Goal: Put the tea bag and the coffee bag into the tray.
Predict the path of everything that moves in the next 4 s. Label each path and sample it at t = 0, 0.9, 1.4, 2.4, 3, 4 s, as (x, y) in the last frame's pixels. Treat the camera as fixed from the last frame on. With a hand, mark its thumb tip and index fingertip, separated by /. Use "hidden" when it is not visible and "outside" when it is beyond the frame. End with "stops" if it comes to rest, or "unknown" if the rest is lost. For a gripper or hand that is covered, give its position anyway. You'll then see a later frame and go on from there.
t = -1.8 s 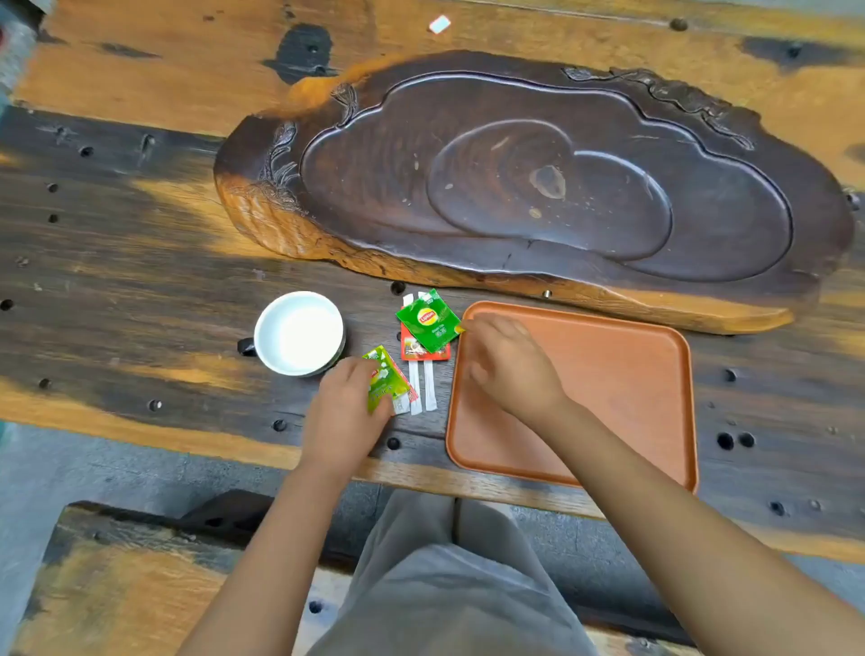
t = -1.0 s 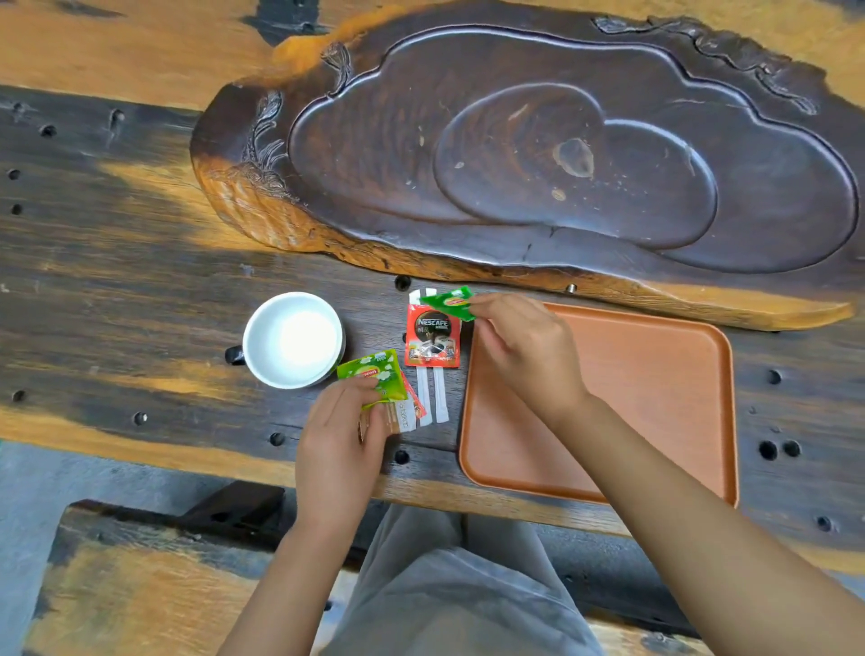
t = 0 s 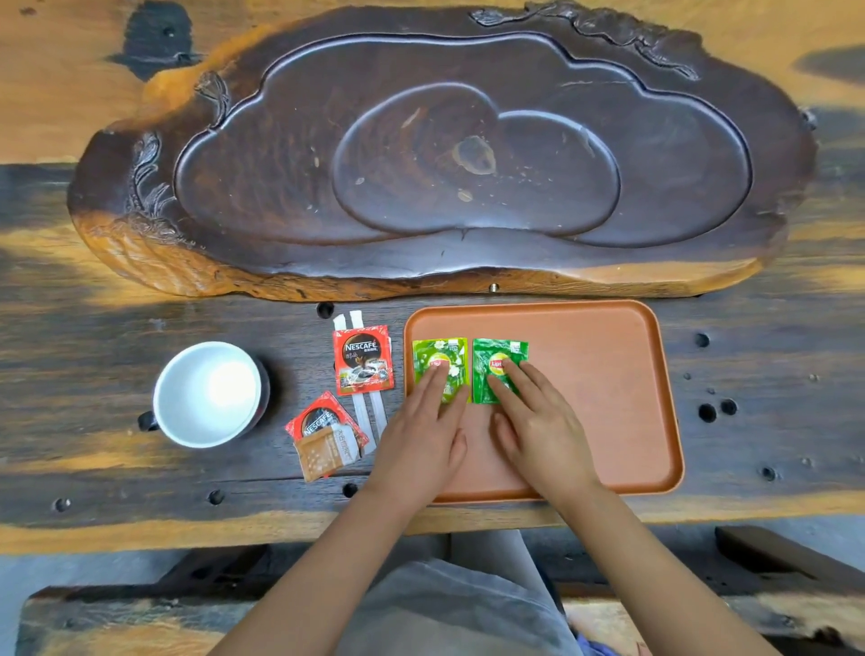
light green Lipton tea bag: (441, 368) (444, 345) stops
dark green Lipton tea bag: (500, 369) (504, 341) stops
red Nescafe coffee packet: (323, 426) (323, 426) (331, 423) (358, 421) (450, 436) (452, 415)
red Nescafe coffee packet: (364, 358) (364, 358) (365, 358) (437, 381) (523, 430) (511, 411)
left hand: (460, 423)/(465, 377) (464, 391)/(463, 345) (334, 445)/(314, 403) (341, 405)/(362, 387) (453, 458)/(452, 416) (448, 460)/(463, 418)
right hand: (505, 414)/(497, 382) (507, 374)/(501, 351) (396, 405)/(376, 370) (470, 398)/(459, 397) (528, 462)/(528, 434) (517, 446)/(510, 408)

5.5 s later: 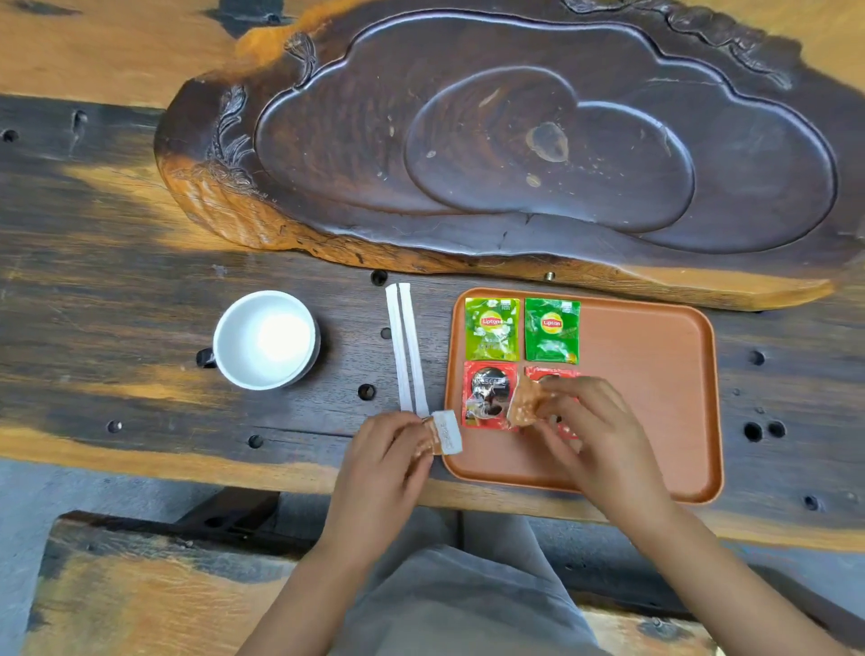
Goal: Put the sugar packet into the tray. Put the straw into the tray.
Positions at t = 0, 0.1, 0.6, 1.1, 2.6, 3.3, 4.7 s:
brown sugar packet: (437, 434) (476, 449) (495, 456) (488, 453) (474, 450) stops
brown sugar packet: (528, 402) (545, 450) (551, 461) stops
white paper-wrapped straw: (399, 350) (399, 350) (399, 350) (399, 350) (390, 347) (478, 360) (614, 398)
white paper-wrapped straw: (412, 349) (412, 349) (412, 349) (412, 349) (422, 339) (557, 360) (657, 403)
left hand: (425, 450)/(428, 432) (463, 462)/(470, 447) (493, 481)/(492, 460) (486, 511)/(495, 470) (394, 360)/(386, 357) (478, 363)/(489, 366) (625, 441)/(646, 369)
right hand: (545, 414)/(547, 415) (559, 460)/(563, 462) (565, 483)/(561, 472) (563, 507)/(551, 478) (441, 387)/(441, 368) (560, 381)/(566, 390) (666, 442)/(658, 383)

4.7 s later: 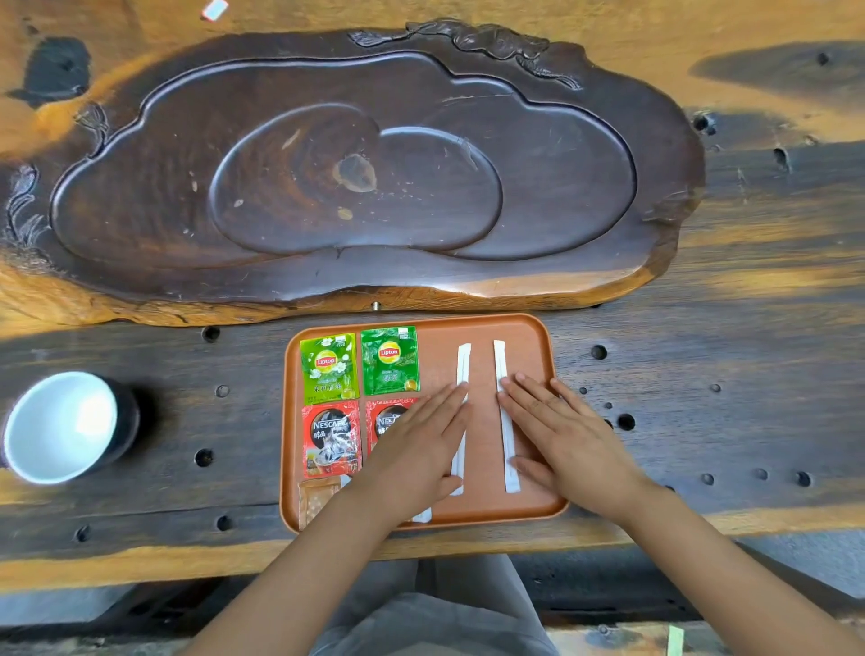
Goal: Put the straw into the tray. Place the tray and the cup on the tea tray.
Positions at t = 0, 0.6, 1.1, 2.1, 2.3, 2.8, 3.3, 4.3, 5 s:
white paper-wrapped straw: (459, 419) (458, 418) (359, 157) stops
white paper-wrapped straw: (506, 415) (507, 417) (409, 157) stops
left hand: (467, 464)/(477, 386) (472, 465)/(474, 386) (396, 448)/(398, 408) (219, 470)/(250, 435) (171, 449)/(200, 414) (129, 296)/(140, 257) (180, 195)/(193, 172) (199, 180)/(205, 157) (94, 354)/(106, 341)
right hand: (511, 456)/(505, 395) (513, 467)/(503, 397) (533, 432)/(545, 390) (558, 441)/(545, 404) (538, 427)/(529, 390) (509, 260)/(490, 230) (475, 165)/(462, 146) (483, 162)/(470, 149) (363, 349)/(363, 324)

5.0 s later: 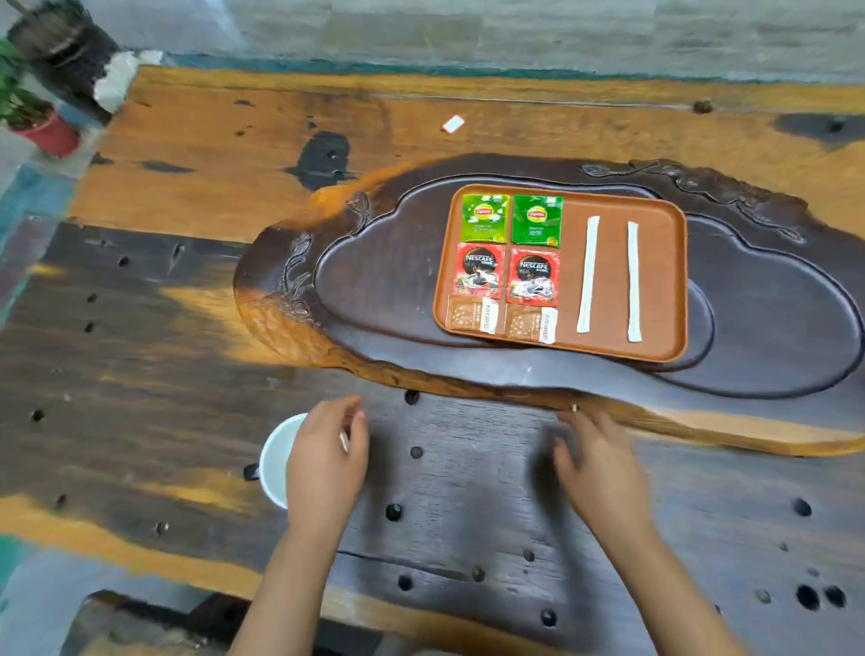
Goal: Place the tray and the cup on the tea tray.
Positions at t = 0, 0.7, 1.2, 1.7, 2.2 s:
black cup with white interior: (297, 461) (304, 461) (306, 428) (373, 267) (392, 246)
left hand: (356, 414)/(360, 401) (252, 488)/(265, 470) (262, 465)/(269, 473) (330, 273)/(324, 281) (352, 244)/(347, 249)
right hand: (562, 451)/(561, 426) (487, 474)/(497, 434) (482, 476)/(481, 422) stops

